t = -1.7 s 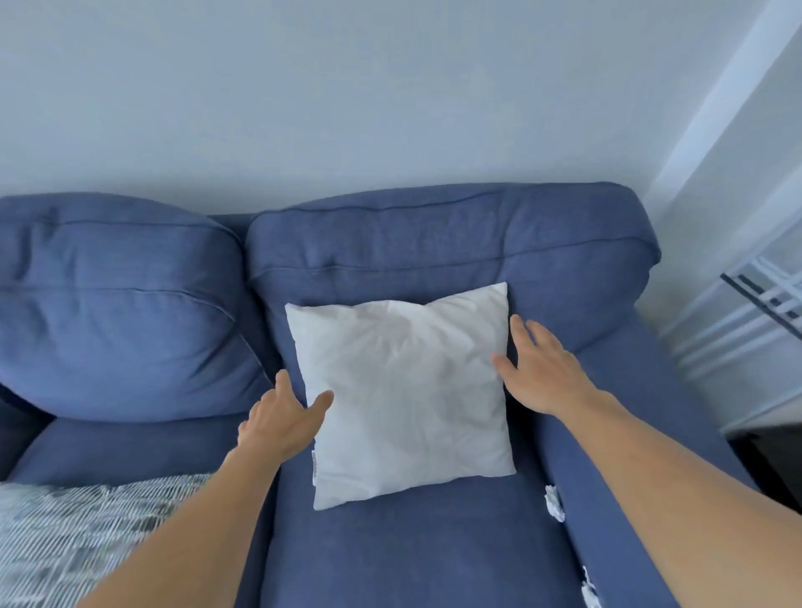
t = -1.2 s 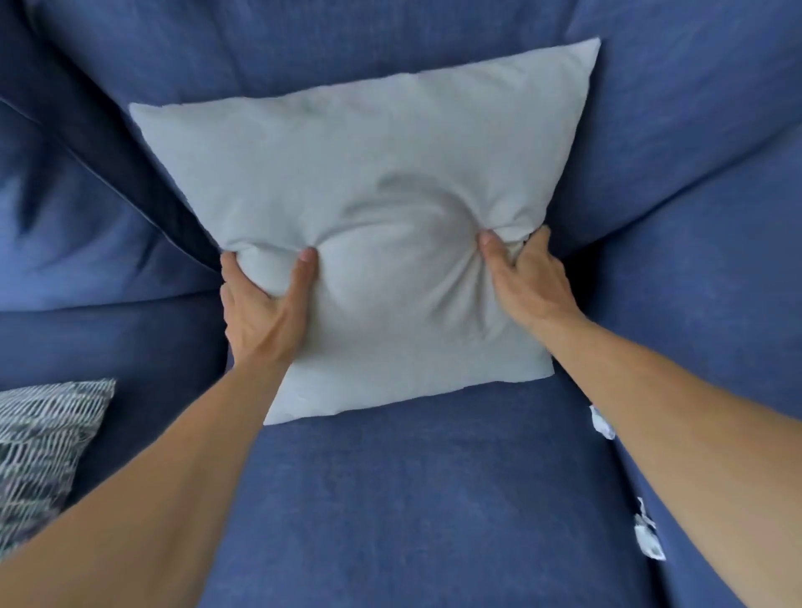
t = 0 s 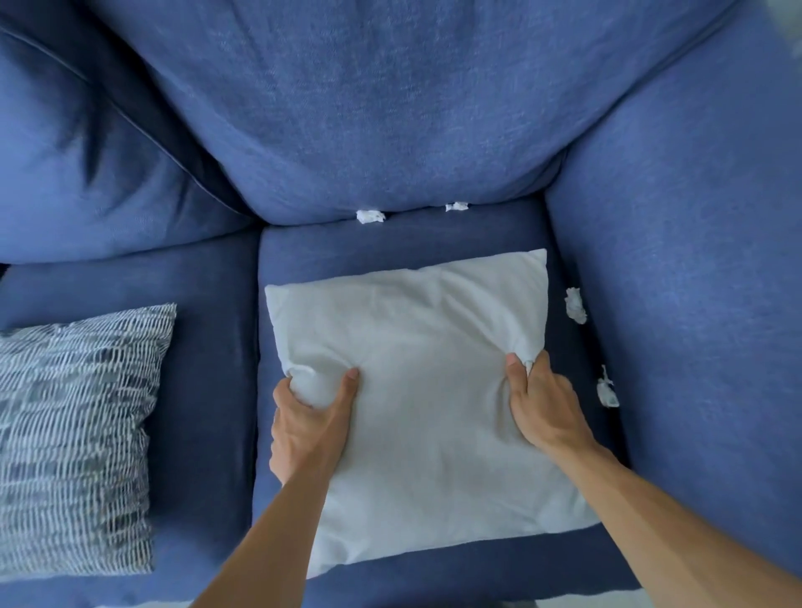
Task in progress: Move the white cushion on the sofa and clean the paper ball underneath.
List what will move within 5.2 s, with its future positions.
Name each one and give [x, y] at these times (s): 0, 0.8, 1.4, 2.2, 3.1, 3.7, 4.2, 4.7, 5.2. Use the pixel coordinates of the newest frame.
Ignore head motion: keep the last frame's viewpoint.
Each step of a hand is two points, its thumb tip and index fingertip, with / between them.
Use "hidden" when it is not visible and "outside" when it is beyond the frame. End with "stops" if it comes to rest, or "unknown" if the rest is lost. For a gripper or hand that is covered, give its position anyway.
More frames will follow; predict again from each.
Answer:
white cushion: [426, 407] [421, 348] [421, 348] [421, 348] [421, 348] [421, 348] [421, 348] [421, 348] hidden
crumpled white paper ball: [370, 217] [370, 217] [370, 217] hidden [357, 230] [183, 153] hidden hidden hidden
crumpled white paper ball: [456, 207] [456, 207] [456, 207] hidden [458, 227] [489, 44] hidden hidden hidden
left hand: [353, 367]/[294, 379] [366, 240]/[346, 214] [391, 231]/[376, 215] [390, 248]/[370, 210] [350, 234]/[359, 227] [167, 152]/[202, 160] unknown
right hand: [515, 354]/[520, 374] [457, 223]/[475, 194] [433, 233]/[447, 197] [427, 251]/[433, 203] [458, 225]/[445, 227] [543, 48]/[529, 44] unknown

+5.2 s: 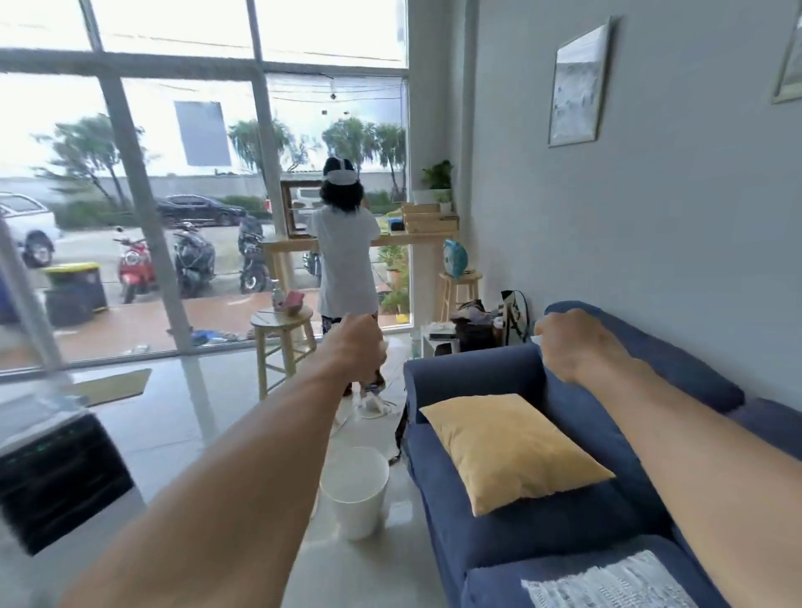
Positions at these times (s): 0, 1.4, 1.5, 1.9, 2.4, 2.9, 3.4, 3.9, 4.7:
crumpled white paper ball: hidden hidden hidden [335, 345] [330, 402] [326, 455] [322, 469] [341, 468] hidden
crumpled white paper ball: [535, 338] hidden hidden hidden [381, 401] hidden hidden hidden hidden
left hand: [378, 343]/[370, 356] [317, 279]/[322, 282] [318, 286]/[322, 291] [331, 342]/[334, 347] [343, 406]/[343, 408] [328, 452]/[327, 452] [324, 467]/[326, 469] [340, 469]/[342, 462] [348, 462]/[341, 459]
right hand: [552, 338]/[546, 346] [377, 274]/[373, 277] [374, 280]/[370, 281] [381, 336]/[377, 339] [384, 399]/[387, 401] [369, 459]/[366, 459] [365, 468]/[360, 459] [369, 472]/[373, 455] [365, 459]/[371, 446]

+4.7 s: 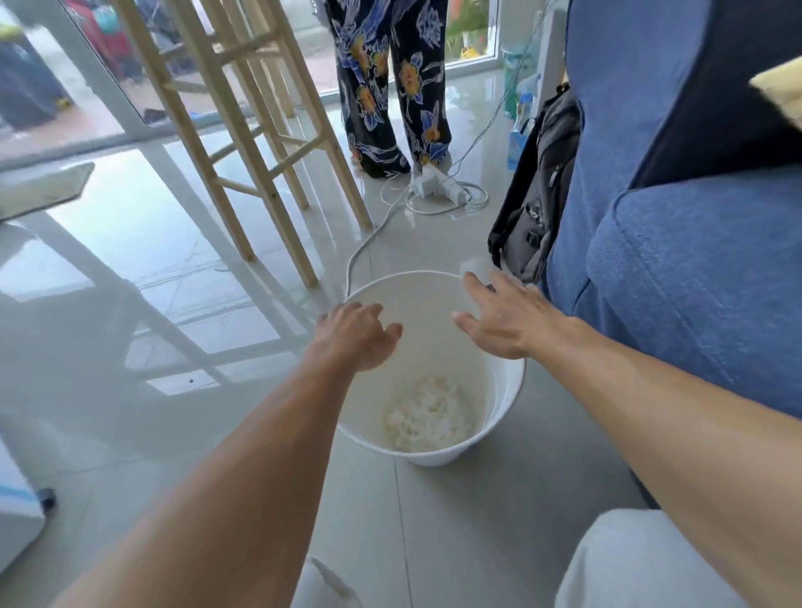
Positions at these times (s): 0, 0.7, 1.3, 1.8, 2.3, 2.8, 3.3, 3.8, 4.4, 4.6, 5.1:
left hand: [399, 318]/[377, 304] [277, 91]/[240, 77] unknown
right hand: [455, 310]/[467, 268] [417, 15]/outside unknown

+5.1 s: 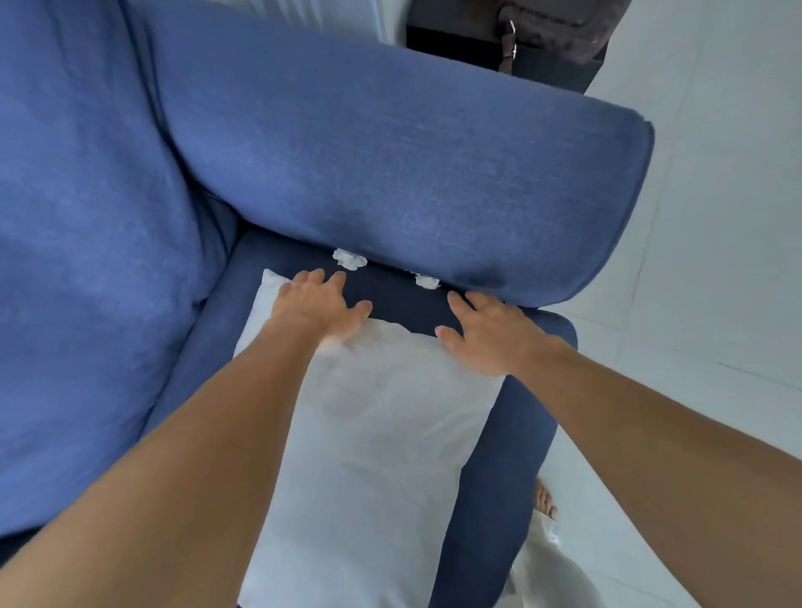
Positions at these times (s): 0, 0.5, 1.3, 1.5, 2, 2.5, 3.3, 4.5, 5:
crumpled white paper ball: [350, 259] [354, 267] [361, 279] [357, 281] [373, 290] [361, 287] hidden hidden hidden
crumpled white paper ball: [427, 281] [427, 281] hidden hidden hidden [429, 321] hidden hidden hidden
left hand: [366, 299]/[338, 270] [370, 290]/[357, 261] [375, 307]/[365, 271] [374, 313]/[365, 270] [380, 315]/[369, 289] [344, 293]/[352, 279] unknown
right hand: [438, 324]/[451, 287] [389, 315]/[400, 277] [390, 333]/[408, 285] [386, 340]/[404, 291] [403, 341]/[419, 309] [438, 324]/[431, 329] unknown

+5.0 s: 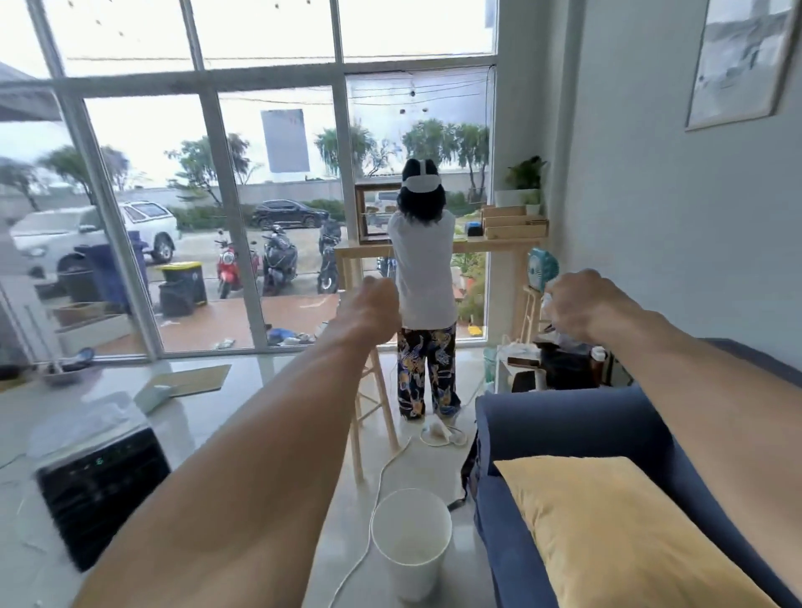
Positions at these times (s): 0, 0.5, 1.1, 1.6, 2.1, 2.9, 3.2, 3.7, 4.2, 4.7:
crumpled white paper ball: [546, 305] [464, 284] [418, 288] [425, 363] [431, 439] [405, 543] hidden hidden hidden hidden
left hand: [389, 312]/[392, 319] [359, 297]/[352, 306] [347, 296]/[351, 293] [369, 372]/[372, 371] [384, 445]/[387, 443] [371, 508]/[375, 506] [375, 510]/[379, 511] [394, 523]/[398, 517] [406, 545]/[402, 543] [396, 510]/[388, 496]
right hand: [560, 302]/[562, 304] [472, 282]/[473, 296] [428, 287]/[425, 290] [434, 363]/[430, 364] [439, 438]/[434, 431] [414, 525]/[410, 509] [424, 519]/[431, 499] [430, 523]/[437, 504] [432, 526]/[439, 506] [423, 509]/[432, 493]

